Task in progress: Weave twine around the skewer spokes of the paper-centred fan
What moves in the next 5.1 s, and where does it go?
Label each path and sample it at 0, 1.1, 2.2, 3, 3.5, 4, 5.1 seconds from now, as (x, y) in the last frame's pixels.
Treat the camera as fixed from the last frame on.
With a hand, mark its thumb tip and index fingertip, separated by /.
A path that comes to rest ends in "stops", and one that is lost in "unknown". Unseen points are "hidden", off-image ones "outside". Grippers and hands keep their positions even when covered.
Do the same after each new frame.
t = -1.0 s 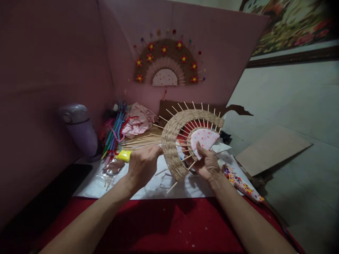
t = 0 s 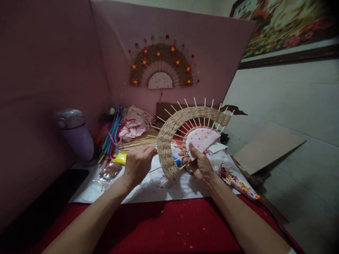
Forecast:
twine-woven skewer fan with dotted paper centre: (191, 133) (198, 132) (192, 134) (198, 134) stops
left hand: (156, 152)/(154, 154) (158, 156)/(157, 158) (167, 157)/(166, 162) (168, 159)/(171, 164) (165, 162)/(165, 164) (167, 165)/(163, 169) (168, 166)/(162, 172)
right hand: (189, 143)/(188, 147) (192, 142)/(192, 145) (197, 141)/(194, 145) (202, 139)/(196, 144) (200, 138)/(195, 144) stops

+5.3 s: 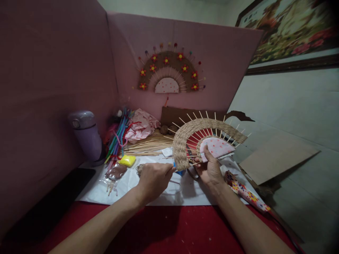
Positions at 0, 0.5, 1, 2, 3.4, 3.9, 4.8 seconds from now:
twine-woven skewer fan with dotted paper centre: (205, 140) (207, 140) (209, 138) (203, 136) (199, 136) stops
left hand: (174, 169)/(169, 174) (170, 164)/(167, 166) (160, 156)/(160, 162) (167, 155)/(168, 157) (171, 161)/(170, 162) (172, 161)/(168, 166) (173, 159)/(172, 162)

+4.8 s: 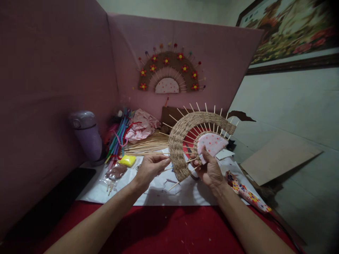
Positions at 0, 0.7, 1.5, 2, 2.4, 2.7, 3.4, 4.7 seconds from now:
left hand: (172, 159)/(172, 162) (174, 161)/(172, 164) (174, 161)/(173, 163) (173, 160)/(173, 162) (173, 161)/(174, 162) (173, 160)/(173, 163) (170, 162)/(174, 162) (168, 153)/(165, 172)

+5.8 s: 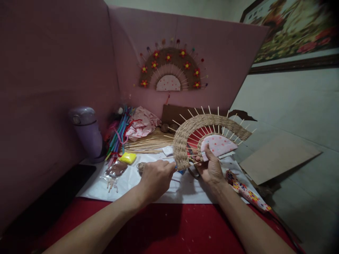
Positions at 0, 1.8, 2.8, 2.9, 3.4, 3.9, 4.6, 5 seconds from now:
twine-woven skewer fan with dotted paper centre: (206, 138) (206, 140) (196, 143) (196, 143) (195, 142) (194, 141) (205, 140) (205, 140)
left hand: (173, 169)/(173, 169) (168, 160)/(169, 158) (159, 151)/(157, 152) (159, 150)/(157, 152) (163, 153)/(162, 155) (164, 153)/(162, 155) (157, 146)/(155, 152) (156, 146)/(155, 150)
right hand: (206, 143)/(202, 148) (206, 143)/(202, 149) (197, 148)/(197, 151) (198, 149)/(198, 151) (198, 149)/(199, 152) (197, 147)/(198, 152) (205, 145)/(205, 149) (204, 145)/(204, 149)

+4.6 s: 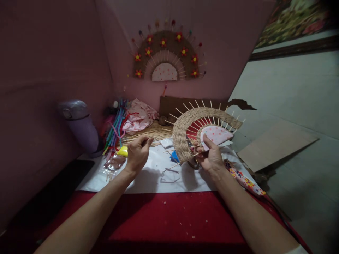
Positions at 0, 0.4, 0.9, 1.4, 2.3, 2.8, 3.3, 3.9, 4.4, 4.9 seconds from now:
twine-woven skewer fan with dotted paper centre: (202, 131) (202, 131) (204, 134) (197, 133) (189, 135) (196, 135) (197, 134) (198, 131) stops
left hand: (153, 139)/(152, 144) (152, 138)/(151, 142) (149, 137)/(148, 140) (150, 136)/(149, 140) (158, 145)/(157, 148) (164, 154)/(167, 155) (173, 155)/(176, 155) (173, 154)/(173, 153) (174, 155)/(178, 151) (175, 156)/(175, 154)
right hand: (202, 135)/(202, 139) (201, 136)/(201, 140) (203, 137)/(203, 141) (198, 138)/(198, 141) (192, 140)/(191, 144) (199, 137)/(197, 141) (202, 135)/(200, 141) stops

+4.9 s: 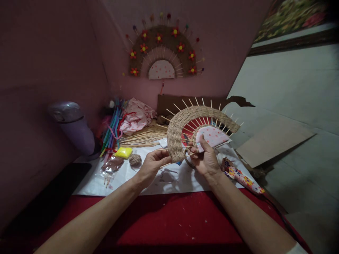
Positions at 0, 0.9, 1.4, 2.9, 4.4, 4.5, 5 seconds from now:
left hand: (173, 158)/(173, 156) (174, 160)/(169, 165) (172, 156)/(171, 159) (175, 159)/(176, 156) (174, 159)/(175, 160) (175, 161)/(174, 161) (168, 156)/(169, 149)

